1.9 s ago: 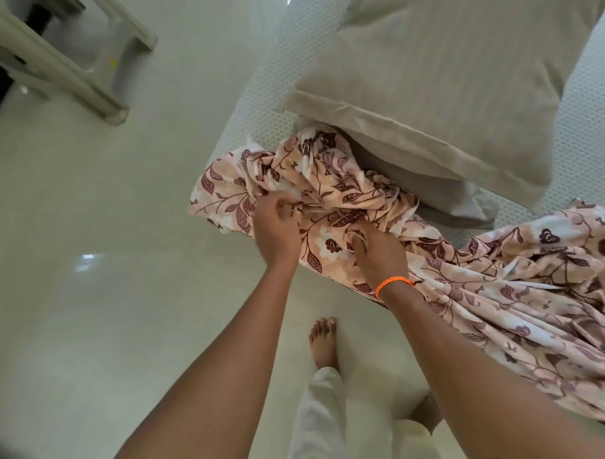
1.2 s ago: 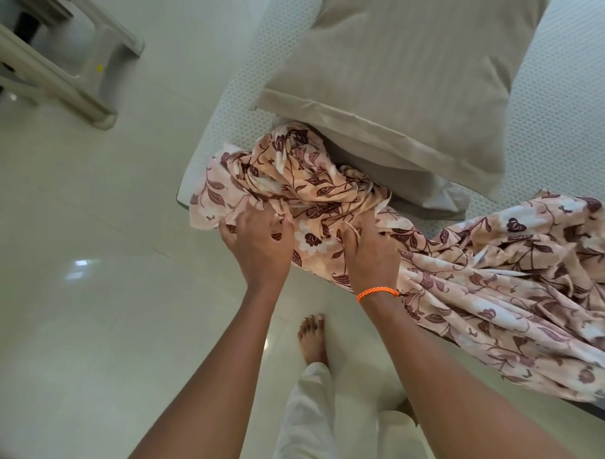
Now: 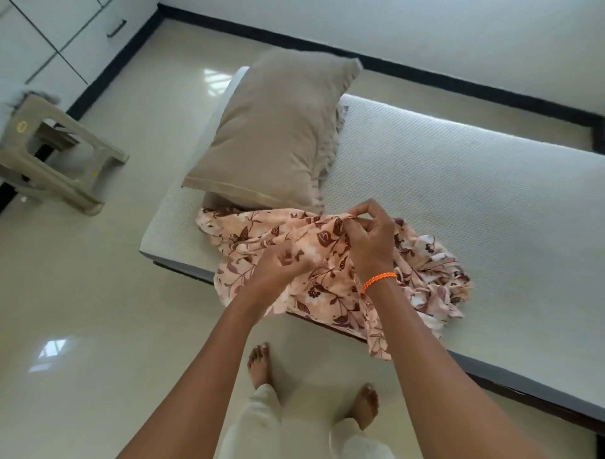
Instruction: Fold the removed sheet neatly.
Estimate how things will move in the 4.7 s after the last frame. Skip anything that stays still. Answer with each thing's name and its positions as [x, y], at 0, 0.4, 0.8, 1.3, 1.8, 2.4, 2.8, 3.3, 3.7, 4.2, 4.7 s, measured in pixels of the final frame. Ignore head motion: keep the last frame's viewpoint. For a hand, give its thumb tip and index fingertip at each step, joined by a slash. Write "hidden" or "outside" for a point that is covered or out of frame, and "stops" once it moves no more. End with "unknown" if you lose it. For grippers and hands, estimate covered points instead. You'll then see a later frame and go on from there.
peach floral bedsheet: [331, 274] [412, 282] [545, 319] outside outside [517, 193] [526, 198] [523, 210] [550, 177] outside [550, 103]
left hand: [318, 263]/[312, 265] [410, 204]/[410, 228] outside/[542, 249] outside outside [528, 112]/[554, 119] [540, 98]/[575, 102] [553, 92]/[564, 118] outside outside outside
right hand: [349, 223]/[349, 221] [446, 204]/[449, 197] outside outside outside [535, 108]/[538, 113] [549, 117]/[547, 115] [538, 114]/[524, 123] outside outside outside

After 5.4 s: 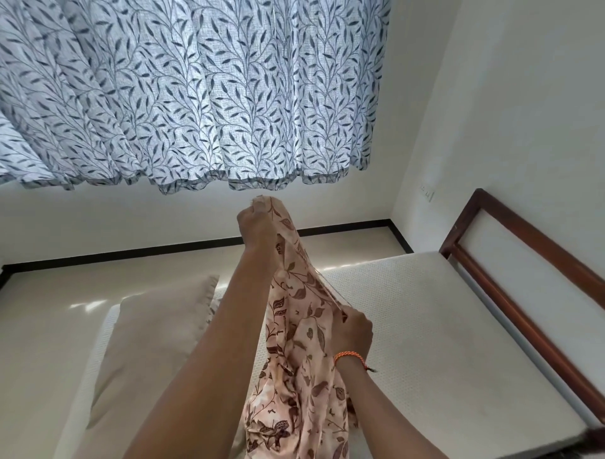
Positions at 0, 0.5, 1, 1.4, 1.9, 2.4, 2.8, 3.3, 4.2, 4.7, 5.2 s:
peach floral bedsheet: [301, 355] [308, 320] [278, 341] [274, 347] [278, 345] [289, 343] [283, 344] [281, 338] [297, 298] [300, 303] [310, 310]
left hand: [259, 199]/[273, 209] [223, 185]/[238, 191] [231, 176]/[246, 186] [234, 181]/[247, 189] [234, 182]/[248, 189] [234, 181]/[244, 194] [241, 177]/[252, 188] [221, 180]/[234, 188] [176, 190]/[194, 200] [211, 190]/[210, 207] [225, 206]/[230, 197]
right hand: [337, 306]/[333, 321] [360, 241]/[357, 249] [293, 314]/[290, 302] [294, 313]/[305, 295] [312, 286]/[315, 291] [320, 309]/[315, 304] [295, 299]/[307, 298] [300, 311]/[313, 319] [366, 211]/[368, 209] [380, 203]/[383, 207] [384, 220]/[389, 223]

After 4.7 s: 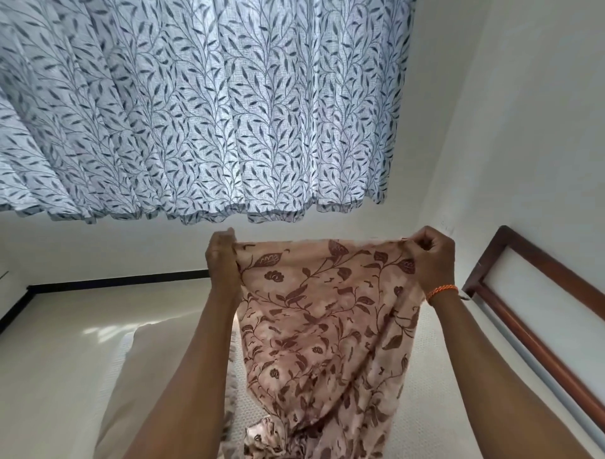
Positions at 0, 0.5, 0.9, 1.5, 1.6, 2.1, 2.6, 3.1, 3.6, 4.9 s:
peach floral bedsheet: [321, 350] [332, 357] [323, 369] [326, 383] [327, 379] [340, 364] [335, 388] [337, 389] [335, 384] [331, 367]
left hand: [236, 228]/[234, 245] [248, 243]/[253, 235] [236, 236]/[235, 221] [240, 231]/[237, 220] [229, 232]/[226, 223] [240, 263]/[254, 247] [325, 302]/[344, 290] [345, 303]/[337, 306] [321, 265]/[321, 266] [240, 262]/[237, 262]
right hand: [405, 244]/[409, 249] [409, 262]/[415, 266] [370, 325]/[372, 331] [365, 370]/[399, 388] [373, 357]/[404, 375] [369, 280]/[396, 291] [336, 299]/[331, 298] [355, 294]/[353, 294] [347, 311]/[376, 314] [370, 294]/[391, 306]

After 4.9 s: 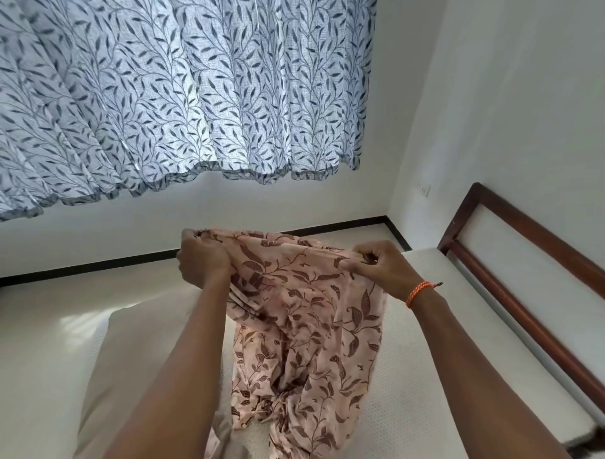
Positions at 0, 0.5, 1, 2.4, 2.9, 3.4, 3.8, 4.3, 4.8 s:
peach floral bedsheet: [302, 336] [304, 334] [304, 344] [301, 332] [300, 337] [297, 332] [304, 329] [315, 325] [324, 330]
left hand: [201, 237]/[199, 238] [206, 236]/[205, 237] [302, 242]/[318, 239] [248, 221]/[253, 220] [242, 218]/[247, 211] [220, 218]/[224, 212] [218, 228]/[226, 224] [228, 223]/[235, 218] [252, 223]/[250, 228]
right hand: [338, 261]/[361, 271] [348, 255]/[359, 268] [307, 244]/[319, 257] [341, 245]/[356, 263] [353, 294]/[350, 290] [395, 272]/[388, 280] [394, 246]/[407, 255] [418, 223]/[427, 213] [433, 220]/[433, 228]

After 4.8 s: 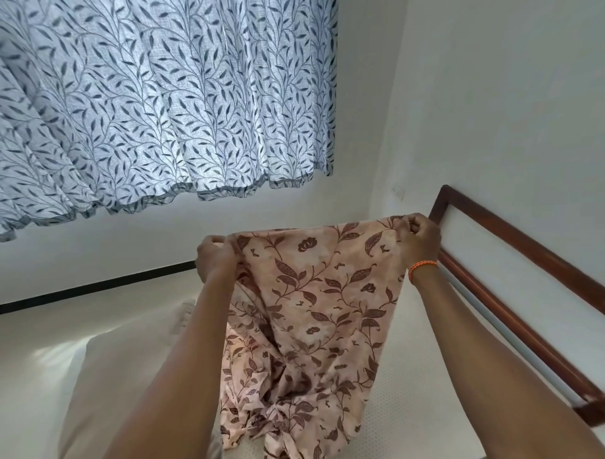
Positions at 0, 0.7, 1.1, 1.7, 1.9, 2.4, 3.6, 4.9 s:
peach floral bedsheet: [304, 336] [298, 374] [290, 403] [287, 408] [288, 408] [284, 408] [274, 411] [253, 381]
left hand: [229, 237]/[227, 242] [226, 324]/[217, 308] [267, 349]/[261, 343] [281, 347]/[273, 335] [283, 347]/[277, 338] [267, 351]/[273, 348] [203, 350]/[207, 339] [152, 296]/[143, 283]
right hand: [400, 222]/[399, 231] [370, 256]/[368, 259] [293, 316]/[295, 319] [284, 341]/[283, 329] [283, 340]/[284, 327] [289, 348]/[281, 315] [267, 392]/[260, 388] [308, 350]/[297, 344]

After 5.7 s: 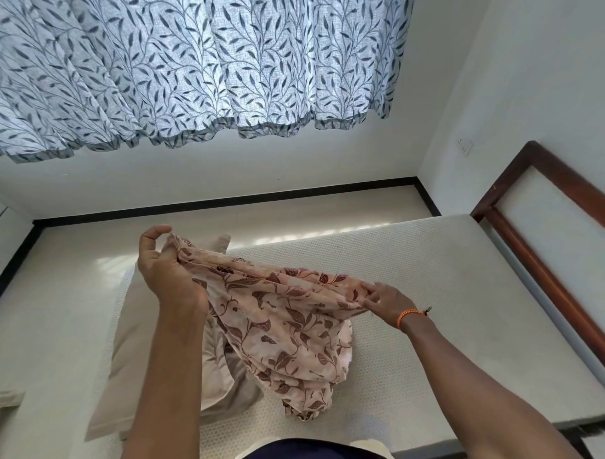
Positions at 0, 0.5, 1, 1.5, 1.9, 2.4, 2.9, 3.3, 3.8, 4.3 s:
peach floral bedsheet: [288, 322] [287, 324] [288, 322] [287, 324] [292, 321] [296, 307] [312, 286] [363, 263] [436, 222] [594, 227]
left hand: [181, 244]/[169, 228] [213, 234]/[207, 217] [235, 211]/[236, 200] [248, 205]/[253, 198] [227, 204]/[228, 195] [184, 222]/[180, 209] [186, 198]/[190, 181] [227, 165]/[244, 150] [217, 68]/[229, 70] unknown
right hand: [360, 301]/[366, 313] [337, 321]/[341, 326] [318, 287]/[316, 298] [298, 280]/[299, 259] [316, 315]/[315, 301] [392, 290]/[388, 280] [446, 230]/[445, 225] [528, 179]/[528, 166] outside outside

